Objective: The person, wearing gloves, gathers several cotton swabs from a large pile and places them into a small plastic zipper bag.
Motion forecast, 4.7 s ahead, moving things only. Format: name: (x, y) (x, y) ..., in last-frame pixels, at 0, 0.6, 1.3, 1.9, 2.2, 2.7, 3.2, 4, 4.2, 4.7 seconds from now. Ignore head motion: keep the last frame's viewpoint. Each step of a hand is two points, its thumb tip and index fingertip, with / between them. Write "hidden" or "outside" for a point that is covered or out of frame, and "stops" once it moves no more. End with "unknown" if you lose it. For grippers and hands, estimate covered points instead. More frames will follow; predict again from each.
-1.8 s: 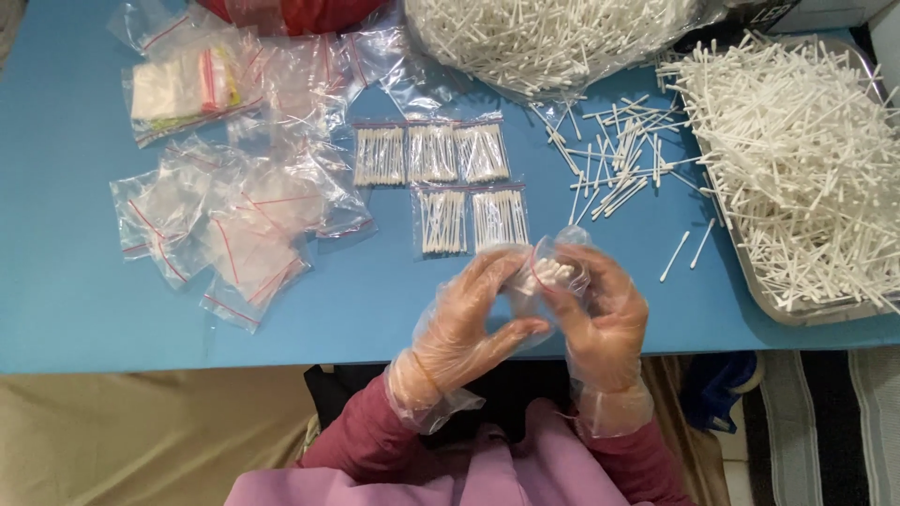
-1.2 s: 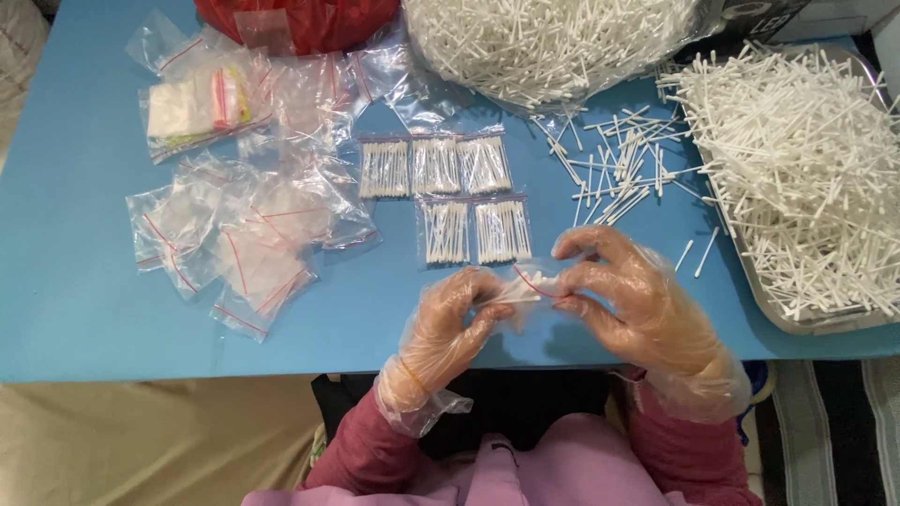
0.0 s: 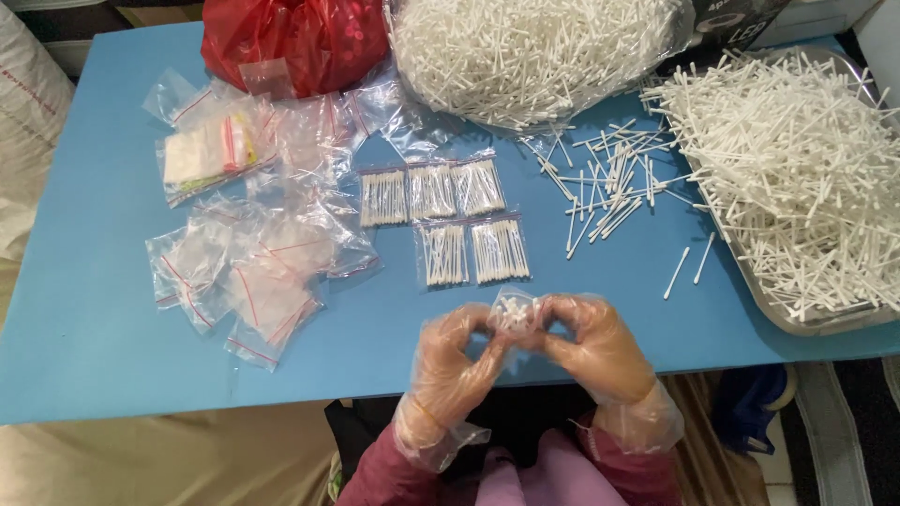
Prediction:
small zipper bag of cotton swabs: (515, 315) (520, 340) (525, 352) (515, 304) (523, 304) (519, 305) (518, 325) (519, 342) (518, 344) (509, 329)
left hand: (515, 341)/(504, 332) (513, 369)/(510, 359) (517, 355)/(508, 367) (498, 304)/(494, 325) (535, 332)/(521, 337) (534, 333)/(511, 347) (536, 331)/(521, 353) (529, 331)/(503, 365) (529, 339)/(501, 368) (513, 322)/(515, 337)
right hand: (517, 345)/(532, 340) (521, 373)/(518, 352) (510, 384)/(529, 371) (499, 319)/(517, 317) (518, 311)/(540, 311) (526, 307)/(546, 281) (527, 320)/(542, 305) (526, 331)/(528, 322) (521, 328)/(516, 329) (530, 328)/(532, 326)

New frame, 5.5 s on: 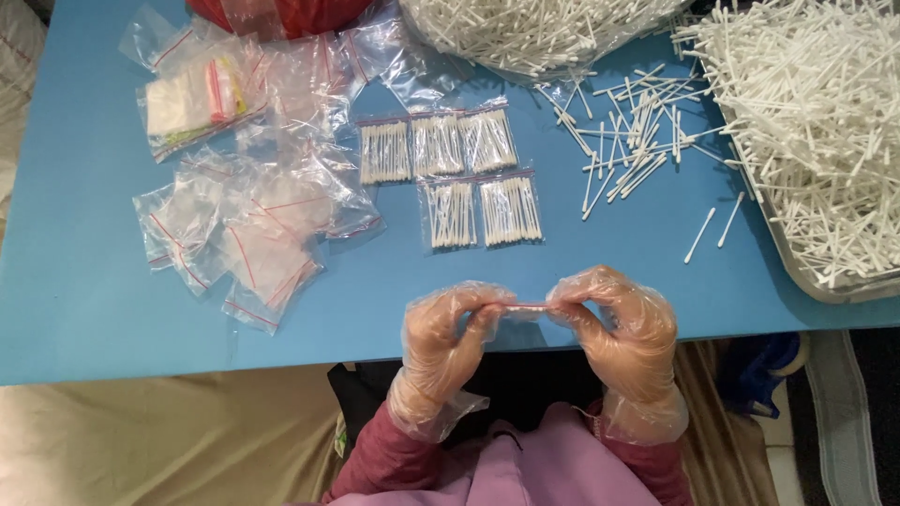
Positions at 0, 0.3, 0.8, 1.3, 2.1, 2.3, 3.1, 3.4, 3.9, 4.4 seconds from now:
small zipper bag of cotton swabs: (525, 315) (530, 310) (527, 316) (524, 315) (510, 311) (507, 311) (473, 293) (448, 250) (380, 215) (372, 213)
left hand: (508, 299)/(509, 301) (508, 297)/(512, 303) (502, 299)/(505, 309) (516, 307)/(512, 312) (502, 299)/(504, 308) (499, 297)/(505, 313) (455, 281)/(456, 294) (428, 277)/(421, 254) (371, 249)/(359, 230) (445, 239)/(441, 221)
right hand: (547, 299)/(556, 295) (546, 297)/(552, 291) (547, 307)/(549, 310) (530, 306)/(539, 311) (500, 303)/(510, 307) (511, 303)/(511, 302) (484, 308)/(506, 263) (465, 251)/(482, 234) (390, 200)/(394, 206) (517, 209)/(518, 183)

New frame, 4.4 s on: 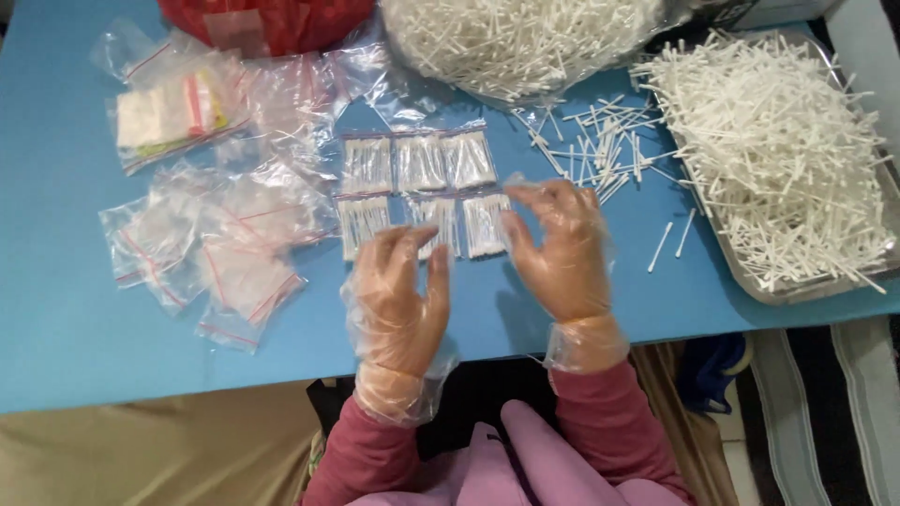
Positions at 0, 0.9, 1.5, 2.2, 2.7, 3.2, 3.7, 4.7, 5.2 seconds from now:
metal tray heaped with cotton swabs: (771, 162) (804, 151) (786, 160) (753, 178) (774, 186) stops
handful of cotton swabs: hidden hidden hidden hidden hidden hidden (766, 224) (796, 208) (809, 168)
left hand: (440, 245)/(437, 228) (705, 232)/(710, 242) (698, 241)/(711, 243) (672, 243)/(682, 229) (718, 236)/(711, 235) (721, 214)/(729, 168) (715, 247)/(740, 226) (756, 249)/(779, 234) (752, 233)/(784, 214)
right hand: (504, 219)/(504, 195) (711, 247)/(715, 252) (694, 268)/(700, 263) (666, 292)/(677, 261) (744, 264)/(750, 247) (722, 217)/(771, 171) (733, 242)/(762, 208) (755, 255)/(774, 223) (748, 223)/(772, 199)

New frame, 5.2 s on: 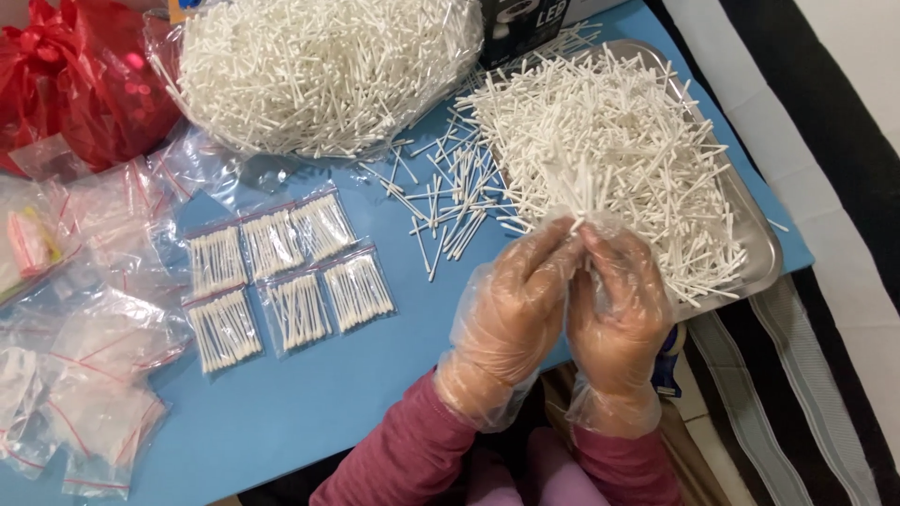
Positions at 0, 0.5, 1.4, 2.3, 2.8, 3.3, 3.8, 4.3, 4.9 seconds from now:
handful of cotton swabs: (579, 197) (452, 240) (459, 272) stops
white cotton swab: hidden hidden hidden (455, 332) (455, 332) (455, 332) (454, 337) (447, 341) (405, 339)
left hand: (567, 260)/(585, 238) (460, 297)/(473, 271) (449, 354)/(448, 328) (431, 349)/(442, 326) (429, 333)/(426, 317) (460, 347)/(441, 340) (440, 338)/(429, 350) (442, 349)/(436, 364) (391, 363)/(387, 345)
right hand: (569, 246)/(575, 223) (479, 286)/(466, 266) (504, 318)/(494, 294) (510, 344)/(510, 328) (538, 352)/(534, 346) (505, 323)/(497, 321) (483, 318)/(494, 317) (454, 351)/(455, 341) (419, 361)/(417, 339)

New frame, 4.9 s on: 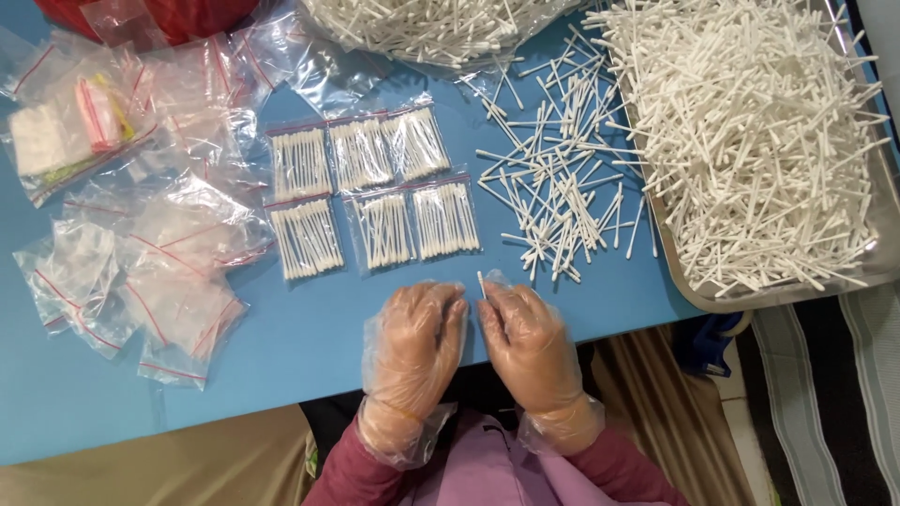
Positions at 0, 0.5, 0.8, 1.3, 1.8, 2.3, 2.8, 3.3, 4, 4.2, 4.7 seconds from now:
white cotton swab: (482, 287) (482, 265) stops
white cotton swab: hidden hidden hidden hidden (583, 255) (579, 291) (502, 290) (486, 265) stops
left hand: (458, 308)/(457, 289) (560, 282)/(572, 269) (554, 268)/(557, 266) (559, 263)/(558, 263) (543, 274)/(541, 264) (534, 321)/(523, 292) (487, 283)/(479, 280) (498, 288)/(490, 285) (533, 252)/(530, 247) (553, 250)/(542, 242) (504, 292)/(498, 280)
right hand: (484, 310)/(486, 286) (582, 267)/(581, 262) (567, 262)/(564, 255) (569, 258)/(568, 252) (582, 271)/(589, 250) (575, 301)/(586, 287) (505, 303)/(516, 308) (515, 286)/(521, 301) (559, 248)/(567, 259) (578, 248)/(582, 251) (520, 288)/(525, 280)

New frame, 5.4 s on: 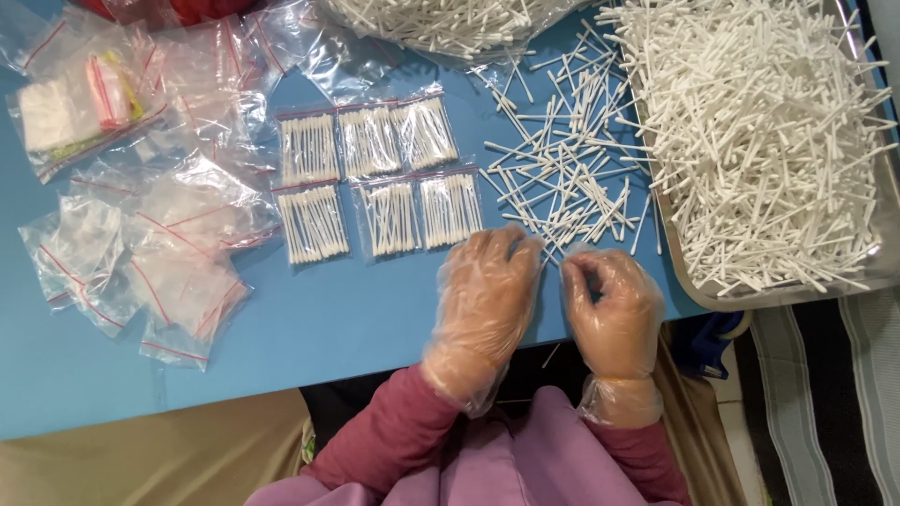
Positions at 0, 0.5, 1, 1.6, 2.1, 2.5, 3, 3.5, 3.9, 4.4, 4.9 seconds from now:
white cotton swab: hidden hidden (596, 278) (511, 296) (511, 296) (511, 296) (511, 296) (511, 296) (511, 296) hidden hidden
white cotton swab: hidden hidden hidden hidden hidden hidden (559, 260) (514, 268) (519, 298) hidden hidden
white cotton swab: hidden hidden hidden hidden hidden hidden (539, 228) (539, 228) (539, 228) (559, 233) (588, 250)
left hand: (534, 259)/(540, 242) (558, 257)/(555, 265) (556, 288)/(549, 295) (515, 277)/(506, 278) (542, 252)/(556, 240) (553, 246)/(559, 241) (567, 264)/(562, 258) (491, 279)/(478, 276) (512, 242)/(510, 238) (538, 234)/(540, 228) (575, 257)/(564, 258)
right hand: (565, 264)/(571, 266) (573, 263)/(578, 270) (565, 281)/(564, 281) (529, 278)/(527, 274) (566, 253)/(565, 251) (575, 245)/(575, 246) (554, 272)/(558, 263) (516, 285)/(518, 274) (543, 262)/(541, 253) (561, 242)/(560, 229) (579, 256)/(586, 243)

